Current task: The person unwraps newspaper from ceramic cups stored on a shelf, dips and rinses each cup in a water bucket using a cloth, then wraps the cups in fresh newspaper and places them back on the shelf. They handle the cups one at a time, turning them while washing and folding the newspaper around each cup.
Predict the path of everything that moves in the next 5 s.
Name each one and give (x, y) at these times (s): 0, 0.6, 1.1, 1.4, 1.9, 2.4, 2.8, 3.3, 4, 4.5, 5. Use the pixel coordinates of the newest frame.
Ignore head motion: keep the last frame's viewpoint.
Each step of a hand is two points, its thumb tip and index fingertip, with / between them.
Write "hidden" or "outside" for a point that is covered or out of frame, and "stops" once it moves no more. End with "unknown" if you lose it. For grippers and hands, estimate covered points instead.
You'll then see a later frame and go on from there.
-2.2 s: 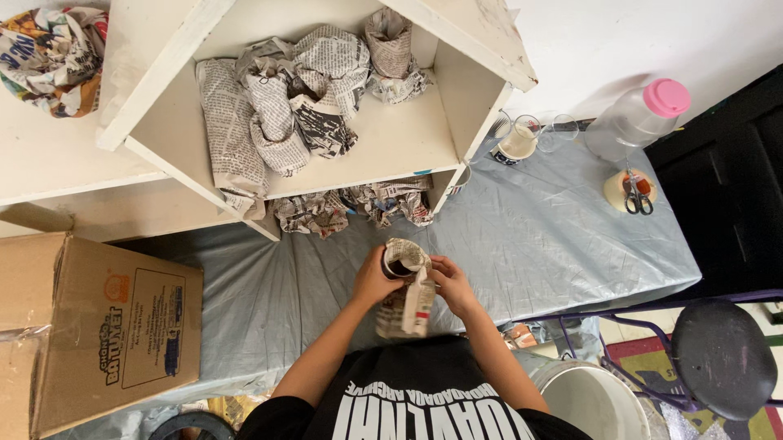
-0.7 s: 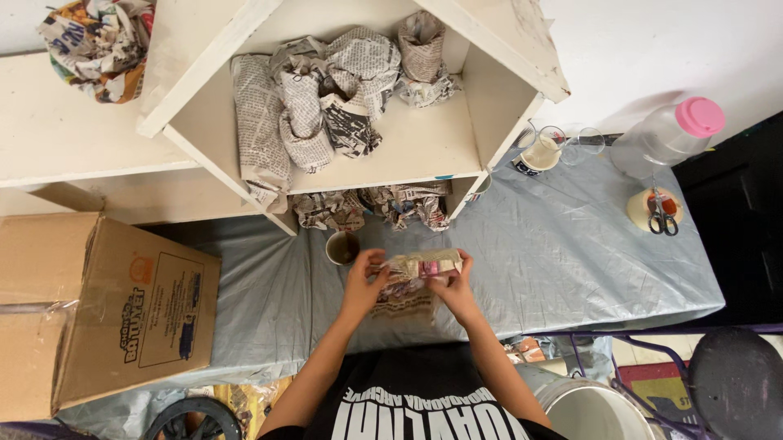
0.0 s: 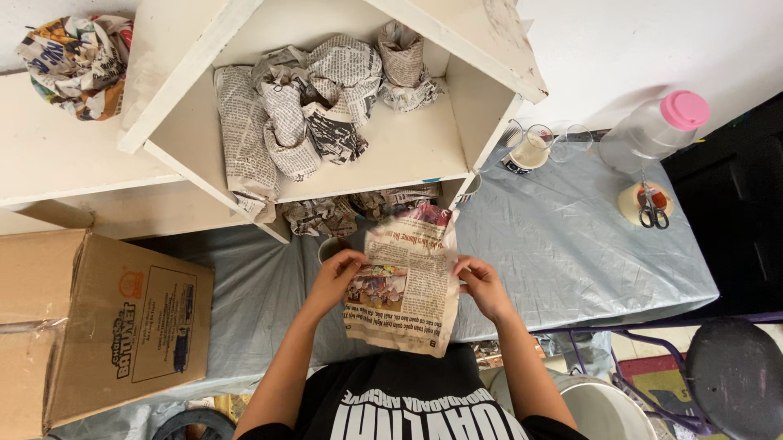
brown ceramic mug: (332, 251) (332, 251) (332, 251) (332, 251) (332, 251) (332, 251) (332, 251) (347, 253) (499, 357) outside (526, 407)
newspaper sheet with red stripe: (403, 281) (400, 268) (417, 249) (407, 253) (408, 231) (424, 203) (425, 210) (409, 175) (409, 175) (409, 175) hidden
left hand: (359, 262)/(366, 260) (361, 282)/(373, 241) (368, 264)/(364, 267) (361, 258)/(352, 254) (373, 199)/(358, 188) (428, 167)/(417, 148) (445, 183)/(439, 148) (346, 230)/(346, 210) (499, 363)/(486, 319) outside/(587, 427) (523, 422)/(548, 413)
right hand: (457, 269)/(453, 271) (432, 296)/(438, 266) (457, 271)/(448, 260) (438, 272)/(445, 256) (422, 245)/(419, 236) (412, 184)/(419, 176) (426, 237)/(433, 222) (324, 258)/(339, 211) (504, 351)/(512, 330) outside outside

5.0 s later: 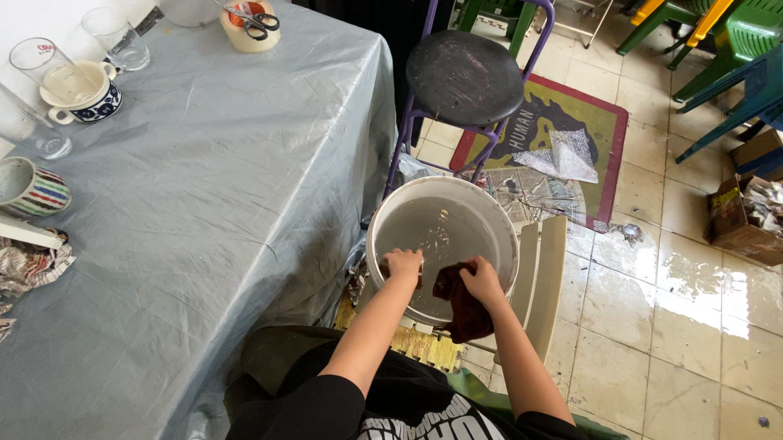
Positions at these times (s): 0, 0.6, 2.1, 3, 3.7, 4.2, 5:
brown ceramic mug: (389, 266) (440, 267) (451, 267) (450, 267) (444, 268) (438, 264) (434, 240)
dark red cloth: (462, 301) (461, 307) (455, 297) (441, 299) (496, 297) (499, 301) (492, 299)
left hand: (412, 277)/(417, 248) (430, 292)/(448, 252) (437, 267)/(459, 252) (434, 270)/(458, 255) (432, 289)/(445, 247) (431, 289)/(440, 245) (434, 241)/(452, 230)
right hand: (458, 265)/(464, 254) (441, 277)/(431, 267) (463, 275)/(455, 263) (443, 262)/(436, 259) (516, 303)/(531, 299) (517, 304)/(513, 305) (487, 301)/(511, 298)

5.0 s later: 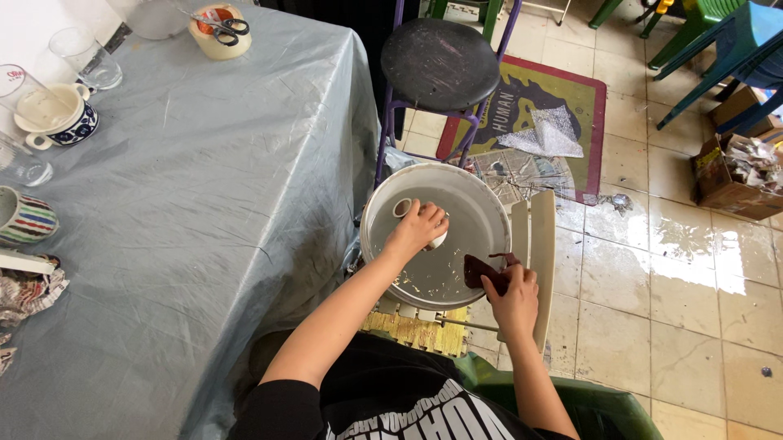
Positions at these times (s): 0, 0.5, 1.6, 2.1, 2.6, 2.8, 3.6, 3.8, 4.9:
brown ceramic mug: (425, 226) (416, 230) (456, 219) (458, 232) (406, 223) (350, 212) (25, 148) outside outside
dark red cloth: (486, 274) (457, 279) (467, 277) (467, 277) (467, 277) (467, 277) hidden hidden hidden
left hand: (425, 228)/(442, 214) (415, 229)/(432, 217) (452, 225)/(477, 214) (435, 232)/(460, 208) (426, 221)/(398, 208) (377, 211)/(347, 196) (114, 328)/(102, 318) (77, 369)/(66, 357) outside
right hand: (483, 279)/(506, 274) (459, 275)/(471, 270) (453, 246)/(464, 212) (443, 240)/(460, 208) (446, 213)/(432, 204) (383, 218)/(379, 202) (102, 191)/(99, 141) (76, 189)/(76, 138) outside

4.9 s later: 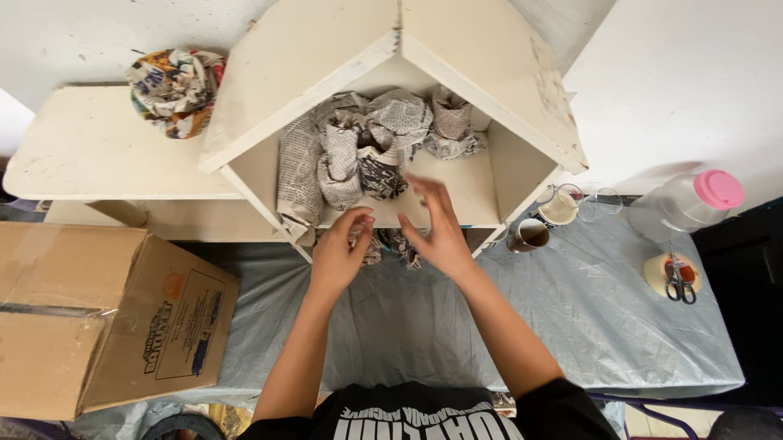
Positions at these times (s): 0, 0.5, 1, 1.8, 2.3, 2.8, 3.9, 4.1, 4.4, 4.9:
newspaper sheet with bold black print: (382, 175) (396, 169) (421, 274) (434, 296) (419, 299) (421, 294) (406, 305) (389, 295) (372, 296) (377, 296)
clear drinking glass: hidden hidden hidden hidden hidden hidden (428, 316) (432, 319) (473, 308) (516, 285)
left hand: (368, 229)/(368, 211) (364, 218)/(358, 196) (379, 270)/(400, 263) (434, 344)/(434, 304) (405, 303)/(407, 288) (385, 293)/(388, 288) (390, 302)/(399, 299) (365, 290)/(373, 284) (338, 292)/(348, 284) (340, 292)/(356, 284)
right hand: (401, 220)/(409, 183) (386, 184)/(413, 172) (451, 273)/(451, 247) (454, 292)/(427, 278) (442, 289)/(426, 283) (454, 304)/(447, 294) (425, 320)/(422, 301) (442, 317)/(436, 298) (491, 307)/(481, 291) (504, 282)/(535, 272)

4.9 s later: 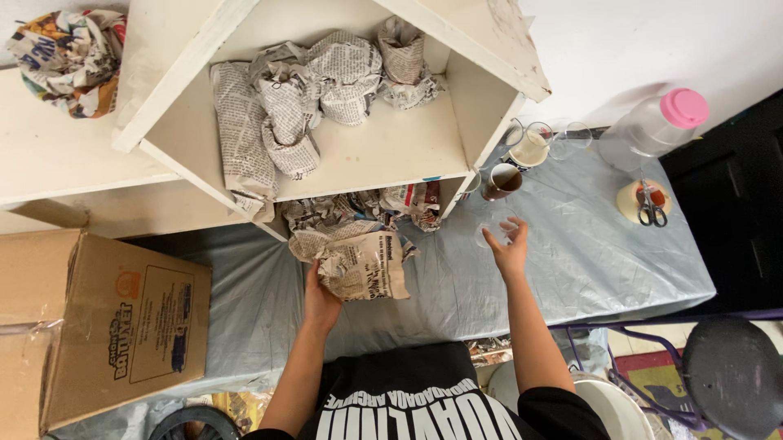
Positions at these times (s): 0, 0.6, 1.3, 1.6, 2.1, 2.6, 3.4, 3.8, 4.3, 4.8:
newspaper sheet with bold black print: (355, 260) (386, 256) (395, 270) (385, 272) (387, 288) (382, 208) (394, 206) (408, 210) (395, 202) (395, 202)
clear drinking glass: (492, 230) (492, 230) (492, 230) (492, 230) (492, 230) (492, 230) (492, 230) (492, 230) (514, 225) (533, 179)
left hand: (315, 261)/(331, 252) (340, 269)/(363, 249) (376, 278)/(372, 257) (362, 265)/(362, 255) (355, 268)/(368, 270) (371, 189)/(379, 192) (398, 222)/(386, 192) (392, 217)/(384, 194) (371, 249)/(372, 233) (363, 240)/(366, 227)
right hand: (480, 228)/(508, 213) (430, 275)/(418, 262) (416, 244)/(411, 234) (420, 268)/(418, 238) (419, 271)/(419, 251) (390, 212)/(381, 191) (374, 179)/(376, 169) (449, 229)/(457, 212) (504, 224)/(534, 204) (515, 177)/(546, 147)

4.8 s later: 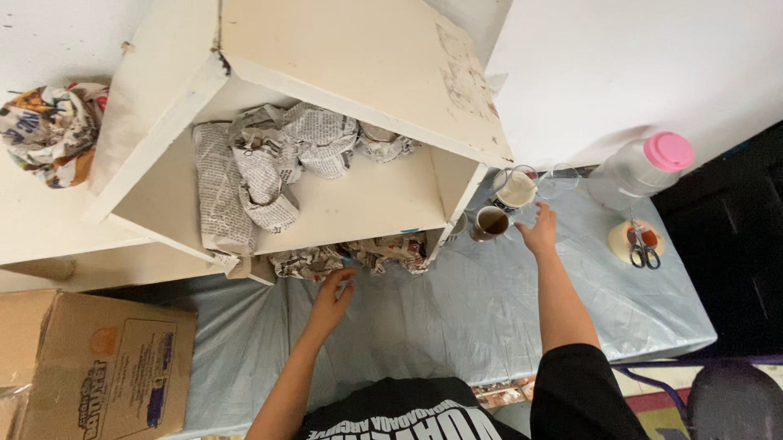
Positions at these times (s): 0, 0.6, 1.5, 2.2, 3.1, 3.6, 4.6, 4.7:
small newspaper-wrapped bundle: (261, 171) (261, 171) (238, 159) (363, 277) (386, 297) (373, 292) (379, 304) (376, 305)
left hand: (352, 283)/(356, 269) (286, 217)/(255, 190) (258, 156)/(222, 139) (357, 281)/(354, 261) (366, 284)/(370, 270) (335, 280)/(340, 273) (354, 295)/(361, 281) (352, 291)/(359, 280)
right hand: (506, 217)/(535, 189) (533, 235)/(558, 229) (301, 256)/(291, 213) (366, 312)/(371, 276) (392, 318)/(396, 288) (393, 317)/(392, 292) (400, 308)/(392, 297) (396, 310)/(389, 299)

